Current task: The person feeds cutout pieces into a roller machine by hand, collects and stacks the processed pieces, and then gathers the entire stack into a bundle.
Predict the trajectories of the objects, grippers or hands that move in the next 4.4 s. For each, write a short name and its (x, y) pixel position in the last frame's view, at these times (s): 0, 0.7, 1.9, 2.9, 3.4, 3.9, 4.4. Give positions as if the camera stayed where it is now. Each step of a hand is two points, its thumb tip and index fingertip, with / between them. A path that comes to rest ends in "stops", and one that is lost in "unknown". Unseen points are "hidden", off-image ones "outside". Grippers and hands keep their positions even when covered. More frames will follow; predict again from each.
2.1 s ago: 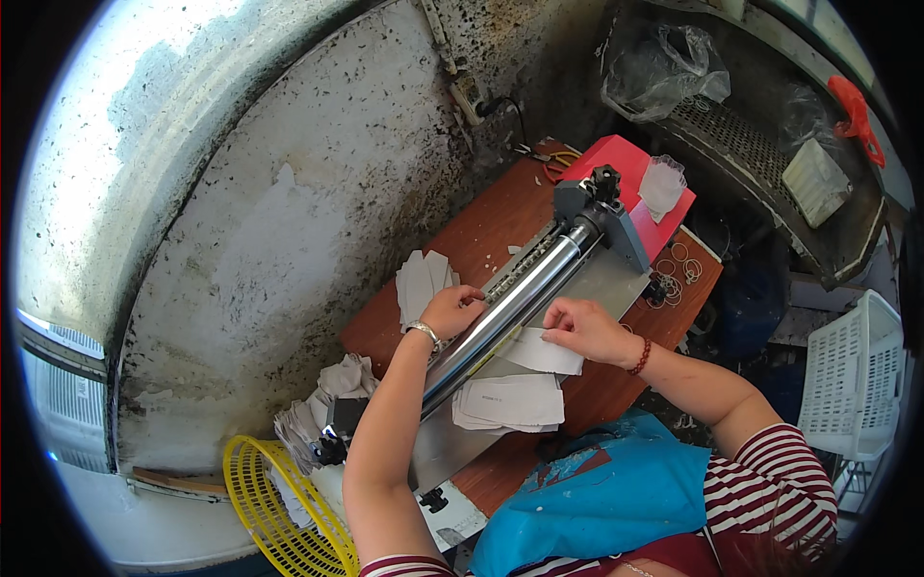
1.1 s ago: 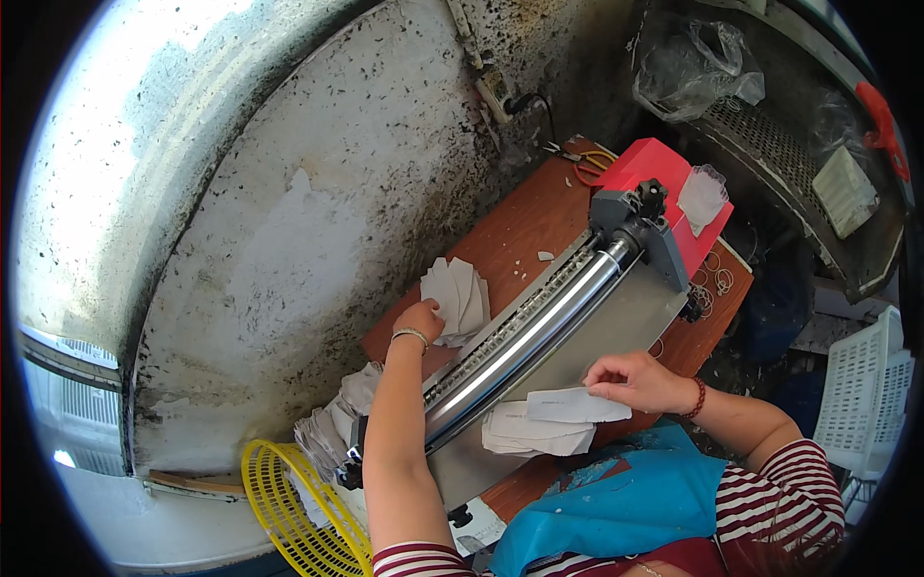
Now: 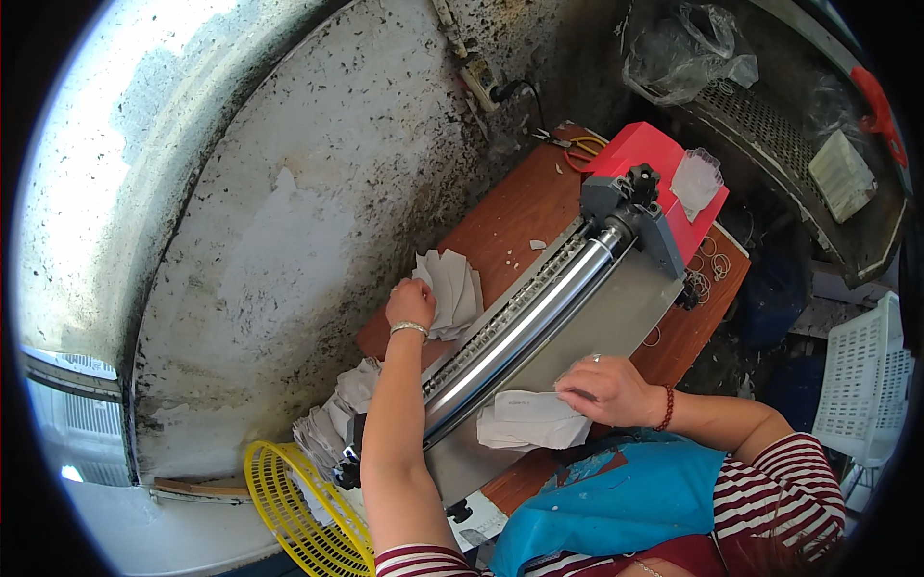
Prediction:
white cutout piece: (539, 410) (567, 349) (445, 288) hidden hidden hidden hidden
white cutout piece: hidden (529, 418) (531, 417) (558, 339) (416, 279) hidden hidden
white cutout piece: hidden hidden hidden (529, 417) (527, 419) (561, 389) (556, 366)
left hand: (427, 298)/(425, 292) (520, 298)/(515, 293) (443, 314)/(441, 302) (501, 310)/(501, 306) (412, 285)/(410, 279) (453, 309)/(451, 302) (502, 323)/(502, 313)
right hand: (565, 396)/(567, 391) (595, 333)/(591, 327) (566, 425)/(565, 408) (576, 351)/(582, 348) (556, 414)/(552, 401) (584, 371)/(586, 370) (588, 349)/(587, 342)

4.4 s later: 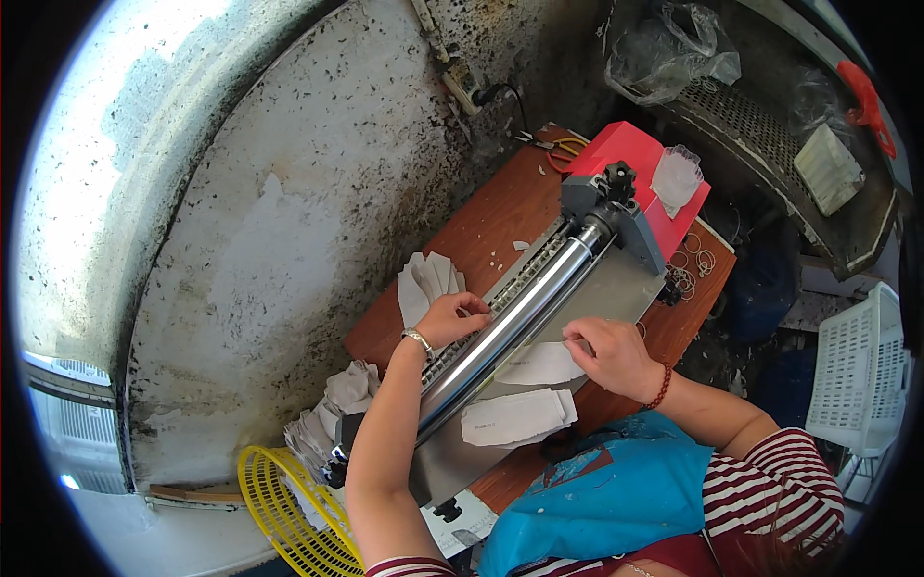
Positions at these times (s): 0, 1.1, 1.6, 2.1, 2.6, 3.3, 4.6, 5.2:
white cutout piece: (539, 364) (427, 291) hidden hidden hidden hidden hidden hidden
white cutout piece: (513, 415) (513, 415) (513, 415) (511, 417) (537, 360) hidden (422, 280) hidden
left hand: (486, 322)/(486, 313) (411, 312)/(410, 304) (418, 322)/(414, 318) (425, 309)/(422, 305) (492, 315)/(487, 310) (480, 325)/(481, 313) (436, 305)/(430, 302) (602, 366)/(611, 341)
right hand: (571, 347)/(570, 339) (552, 397)/(549, 385) (551, 431)/(544, 415) (560, 415)/(545, 409) (581, 361)/(571, 352) (560, 368)/(552, 362) (625, 391)/(617, 388) (628, 367)/(614, 375)

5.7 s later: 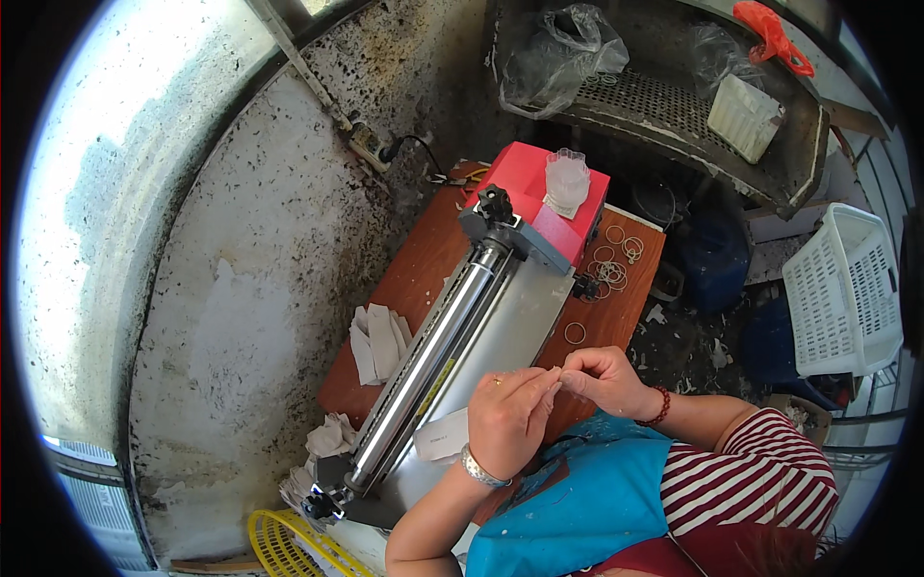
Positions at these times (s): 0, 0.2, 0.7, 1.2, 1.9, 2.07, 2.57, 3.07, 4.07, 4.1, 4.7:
left hand: (554, 390)/(555, 377) (557, 394)/(558, 392) (574, 384)/(601, 378) (589, 397)/(619, 393) (622, 411)/(629, 365) (617, 419)/(622, 354) (586, 394)/(631, 361) (586, 374)/(635, 372) (575, 386)/(605, 366) (576, 386)/(605, 366) (586, 390)/(586, 374)
right hand: (566, 378)/(560, 388) (575, 385)/(572, 391) (602, 399)/(586, 365) (600, 403)/(582, 385) (666, 321)/(643, 351) (676, 318)/(647, 306) (582, 429)/(564, 385) (591, 388)/(580, 372) (585, 383)/(587, 386) (588, 381)/(589, 385) (592, 383)/(578, 385)

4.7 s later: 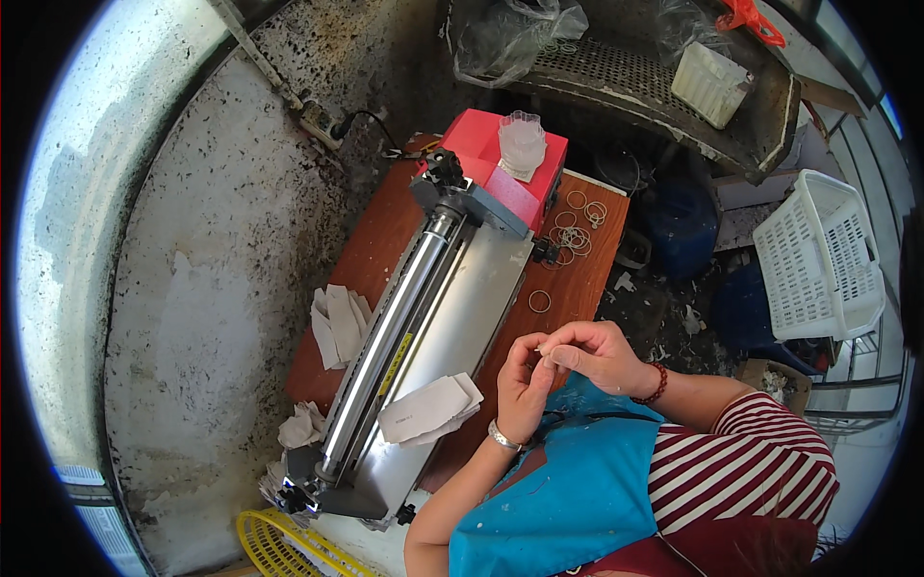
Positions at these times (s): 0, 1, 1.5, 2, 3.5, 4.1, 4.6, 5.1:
white cutout piece: (424, 408) (424, 408) (424, 408) (424, 408) (420, 412) (419, 411) (435, 358) (347, 319)
left hand: (553, 358)/(552, 342) (566, 362)/(562, 348) (564, 358)/(562, 354) (569, 367)/(568, 377) (356, 390)/(357, 377) (352, 343)/(353, 333) (371, 325)/(376, 325) (320, 328)/(319, 323)
right hand: (558, 350)/(543, 353) (577, 330)/(579, 356) (579, 338)/(573, 355) (593, 303)/(581, 321) (445, 405)/(440, 386) (446, 396)/(445, 387) (452, 336)/(458, 342) (444, 400)/(444, 391)

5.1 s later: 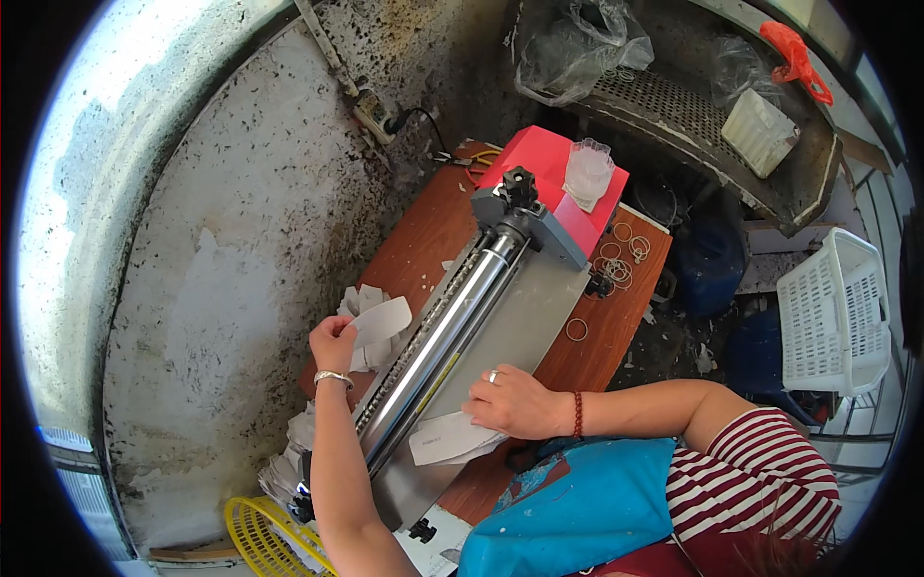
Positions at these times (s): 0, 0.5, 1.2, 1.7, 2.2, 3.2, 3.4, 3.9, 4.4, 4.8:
white cutout piece: (453, 436) (474, 412) (489, 387) (508, 373) (479, 329) (368, 323) hidden hidden hidden hidden
white cutout piece: hidden hidden hidden (497, 395) (506, 382) (507, 366) (487, 358) (398, 305) (370, 318) hidden
white cutout piece: hidden (466, 429) (466, 429) (466, 429) (466, 429) (466, 429) (466, 429) (460, 430) (458, 429) (478, 372)
left hand: (349, 328)/(348, 323) (364, 357)/(362, 351) (381, 336)/(378, 327) (414, 324)/(417, 323) (427, 317)/(427, 312) (365, 339)/(366, 330) (390, 327)/(392, 323) (370, 317)/(369, 311) (377, 356)/(371, 343) (408, 336)/(410, 333)
right hand: (478, 421)/(480, 412) (498, 402)/(500, 397) (526, 370)/(523, 367) (532, 359)/(539, 360) (511, 335)/(515, 335) (541, 377)/(528, 369) (521, 369)/(509, 363) (501, 442)/(486, 423) (502, 429)/(488, 422) (520, 371)/(505, 362)

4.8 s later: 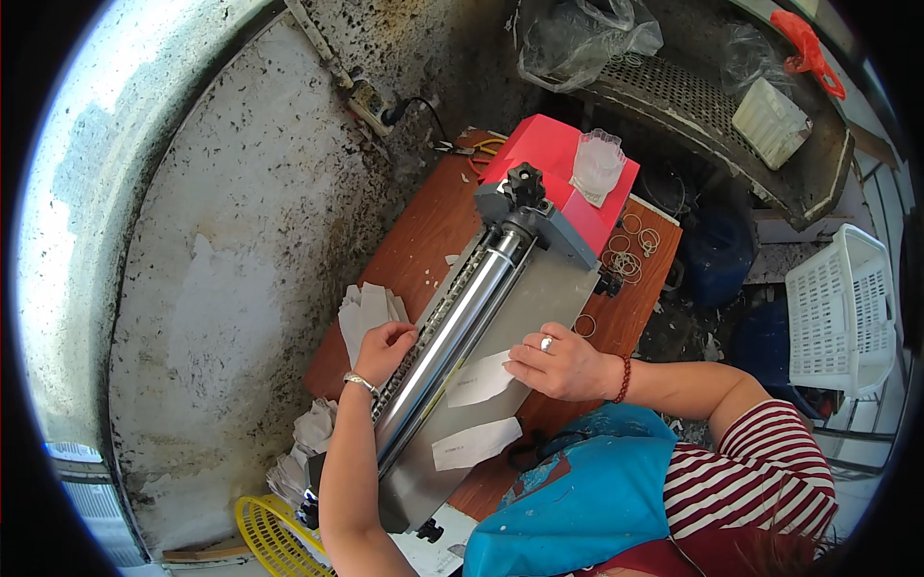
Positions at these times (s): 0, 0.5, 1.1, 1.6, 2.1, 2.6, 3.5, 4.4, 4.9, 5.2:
stack of white cutout pieces: (370, 319) (370, 319) (370, 319) (370, 319) (370, 319) (370, 319) (370, 319) (361, 314) (365, 309) (352, 296)
white cutout piece: (484, 378) (476, 368) (339, 305) hidden hidden hidden hidden hidden hidden hidden
white cutout piece: (476, 444) (476, 444) (465, 445) (479, 384) (461, 395) (397, 330) (372, 326) hidden hidden hidden
left hand: (412, 336)/(414, 332) (420, 341)/(420, 333) (336, 332)/(332, 323) (402, 340)/(398, 335) (415, 351)/(416, 345) (376, 337)/(376, 332) (361, 338)/(338, 326) (382, 341)/(374, 331) (384, 331)/(374, 325) (359, 319)/(361, 318)
right hand: (526, 374)/(512, 365) (501, 391)/(492, 382) (499, 438)/(485, 433) (511, 373)/(505, 368) (489, 387)/(487, 384) (503, 396)/(499, 391) (513, 401)/(502, 396) stops

